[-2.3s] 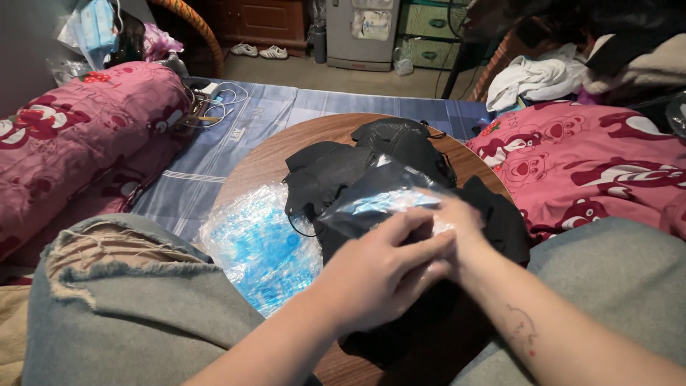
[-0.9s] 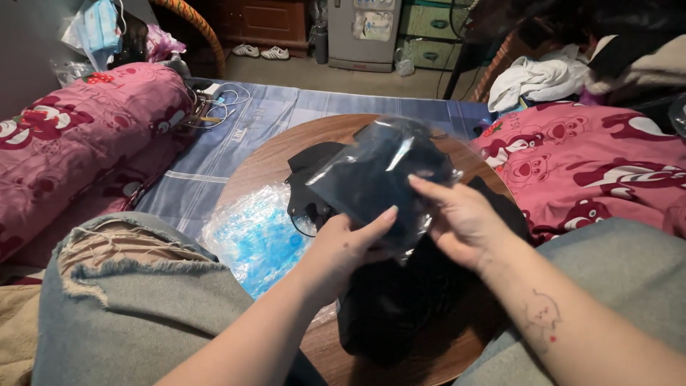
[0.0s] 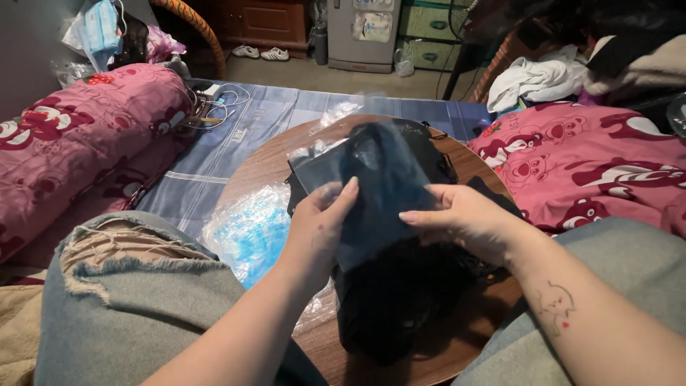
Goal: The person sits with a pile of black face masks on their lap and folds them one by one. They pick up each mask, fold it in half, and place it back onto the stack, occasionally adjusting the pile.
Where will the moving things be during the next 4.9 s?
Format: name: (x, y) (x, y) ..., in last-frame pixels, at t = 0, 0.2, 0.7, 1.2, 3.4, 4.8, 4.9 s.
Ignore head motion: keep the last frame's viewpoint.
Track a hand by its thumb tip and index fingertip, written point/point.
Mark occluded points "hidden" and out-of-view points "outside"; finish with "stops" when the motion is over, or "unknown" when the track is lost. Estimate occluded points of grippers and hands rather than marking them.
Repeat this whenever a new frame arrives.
clear plastic bag of black masks: (370, 188) (411, 161) hidden hidden hidden hidden hidden
left hand: (359, 175)/(354, 186) (382, 189)/(387, 201) (393, 216)/(393, 237) (393, 232)/(388, 248) (396, 273)/(384, 293) (373, 259)/(372, 255) (373, 258)/(372, 253)
right hand: (401, 219)/(397, 203) (452, 158)/(456, 151) outside/(640, 131) unknown

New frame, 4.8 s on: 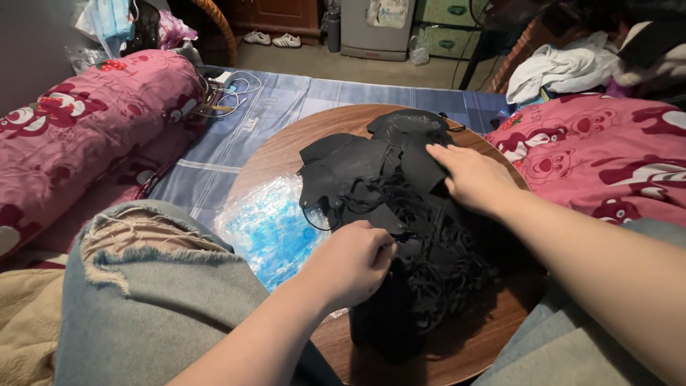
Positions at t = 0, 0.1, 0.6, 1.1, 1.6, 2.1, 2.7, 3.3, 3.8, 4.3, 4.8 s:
stack of folded black face masks: (424, 163) (426, 162) (453, 154) (438, 212) (436, 215) (412, 210) (369, 194) (374, 197) (376, 198) (402, 216) (405, 214)
black face mask: hidden hidden hidden hidden hidden hidden (437, 214) (438, 215) (464, 155) (411, 214) (408, 216)
left hand: (388, 257)/(386, 252) (388, 256)/(386, 250) (392, 234)/(391, 228) (390, 236)/(389, 227) (392, 235)/(391, 227) (410, 188)/(408, 209) (351, 182)/(362, 196) (361, 181)/(372, 197) (366, 180)/(386, 202) (387, 183)/(429, 215) (401, 198)/(417, 219)
right hand: (451, 179)/(432, 149) (460, 168)/(439, 145) (471, 154)/(480, 140) (427, 217)/(449, 189) (427, 221)/(453, 197) (419, 188)/(419, 182) (443, 204)/(455, 185) (439, 219)/(457, 200) (490, 142)/(498, 140) (418, 188)/(416, 173) (413, 192)/(410, 177)

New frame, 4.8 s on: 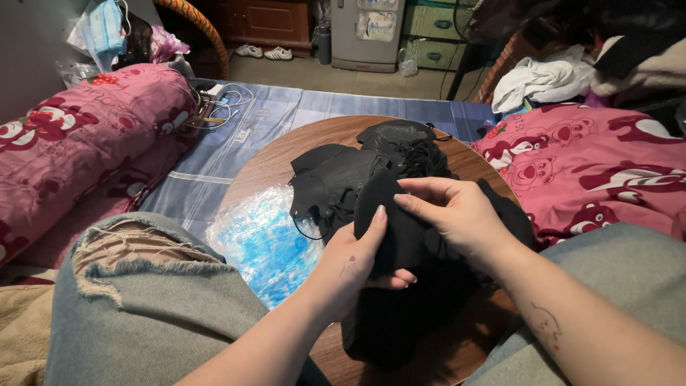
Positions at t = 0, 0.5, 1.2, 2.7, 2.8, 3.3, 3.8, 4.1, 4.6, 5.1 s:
stack of folded black face masks: (388, 221) (394, 220) (360, 206) (384, 222) (386, 221) (386, 224) (386, 227) (392, 227) (394, 236) (356, 206)
black face mask: (429, 229) (429, 229) (429, 229) (393, 222) (391, 223) (390, 226) (391, 229) hidden hidden hidden
left hand: (386, 206)/(403, 226) (389, 212)/(399, 241) (338, 191)/(357, 217) (361, 181)/(405, 216) (384, 190)/(404, 219) (387, 207)/(398, 231) (382, 208)/(398, 224) (384, 210)/(398, 232) (390, 218)/(396, 248) (329, 190)/(356, 216)
right hand: (399, 200)/(396, 186) (394, 191)/(390, 163) (408, 214)/(404, 192) (398, 191)/(405, 180) (396, 196)/(402, 185) (393, 200)/(399, 189) (393, 203)/(399, 201) (390, 197)/(398, 174) (388, 214)/(382, 172) (420, 195)/(418, 185)

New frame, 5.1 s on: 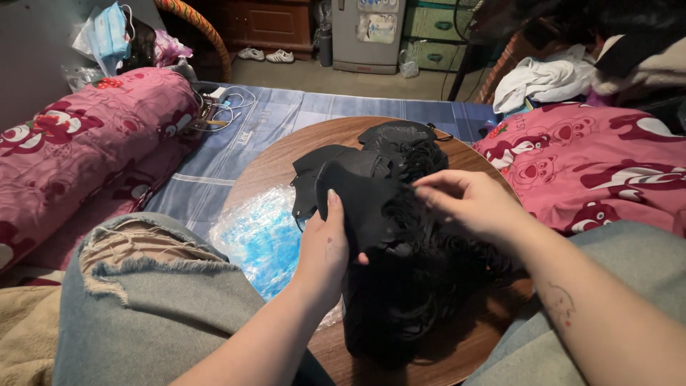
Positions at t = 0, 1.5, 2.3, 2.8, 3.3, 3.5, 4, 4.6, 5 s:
stack of folded black face masks: (358, 206) (368, 211) (373, 213) (391, 223) (387, 224) (389, 225) (392, 226) (385, 221) (370, 206)
black face mask: hidden (463, 176) (412, 206) (400, 223) (394, 225) (394, 227) (397, 228) hidden hidden
left hand: (331, 190)/(358, 215) (345, 193)/(368, 222) (380, 203)/(386, 226) (362, 186)/(405, 224) (390, 206)/(401, 230) (394, 215)/(401, 232) (392, 218)/(398, 240) (372, 204)/(383, 231) (353, 190)/(369, 218)
right hand: (421, 194)/(419, 185) (477, 147)/(486, 144) (419, 180)/(427, 154) (408, 188)/(407, 182) (400, 194)/(401, 197) (400, 194)/(401, 197) (398, 198)/(399, 199) (396, 221)/(391, 186) (439, 211)/(447, 190)

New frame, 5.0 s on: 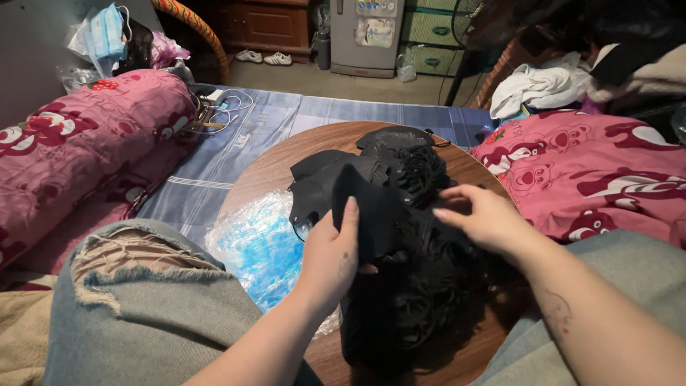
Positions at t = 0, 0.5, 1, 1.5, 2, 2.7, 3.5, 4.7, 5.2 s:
stack of folded black face masks: (369, 212) (372, 219) (374, 220) (370, 225) (348, 218) (388, 229) (389, 239) (356, 210) (358, 216)
black face mask: (456, 220) (458, 213) (456, 213) (464, 182) (374, 203) (394, 230) (393, 241) hidden hidden
left hand: (352, 196)/(368, 224) (360, 201)/(372, 226) (361, 202)/(372, 224) (355, 199)/(373, 228) (365, 201)/(378, 222) (384, 197)/(398, 232) (401, 224)/(401, 246) (343, 195)/(352, 221) (348, 200)/(352, 226)
right hand: (437, 217)/(445, 197) (455, 225)/(489, 196) (465, 212)/(483, 187) (477, 162)/(485, 159) (384, 232)/(375, 212) (403, 198)/(406, 189) (395, 211)/(390, 189) (411, 207)/(413, 198) (445, 220)/(478, 198)

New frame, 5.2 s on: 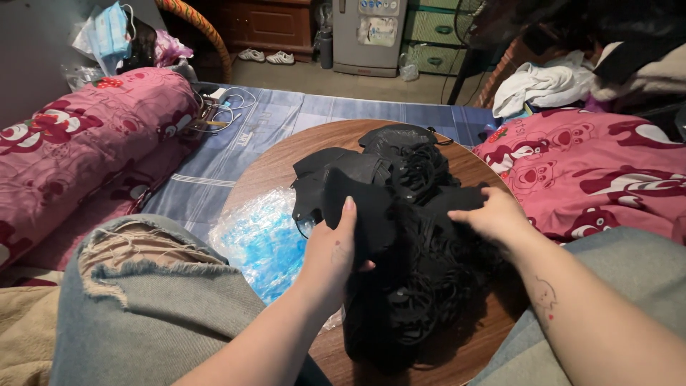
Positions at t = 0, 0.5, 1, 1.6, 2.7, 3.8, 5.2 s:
stack of folded black face masks: (360, 212) (365, 217) (341, 216) (376, 223) (387, 228) (390, 247) (326, 198)
black face mask: (454, 206) (450, 191) (373, 202) (410, 218) (393, 231) hidden hidden
left hand: (351, 196)/(355, 222) (357, 199)/(360, 225) (352, 185)/(363, 225) (402, 215)/(393, 230) (404, 211)/(402, 232) (408, 241)/(401, 257) (316, 178)/(329, 205)
right hand: (447, 217)/(480, 195) (460, 182)/(474, 180) (394, 226)/(376, 213) (414, 194)/(414, 197) (399, 202)/(397, 194) (383, 212)/(368, 190) (405, 231)/(418, 215)

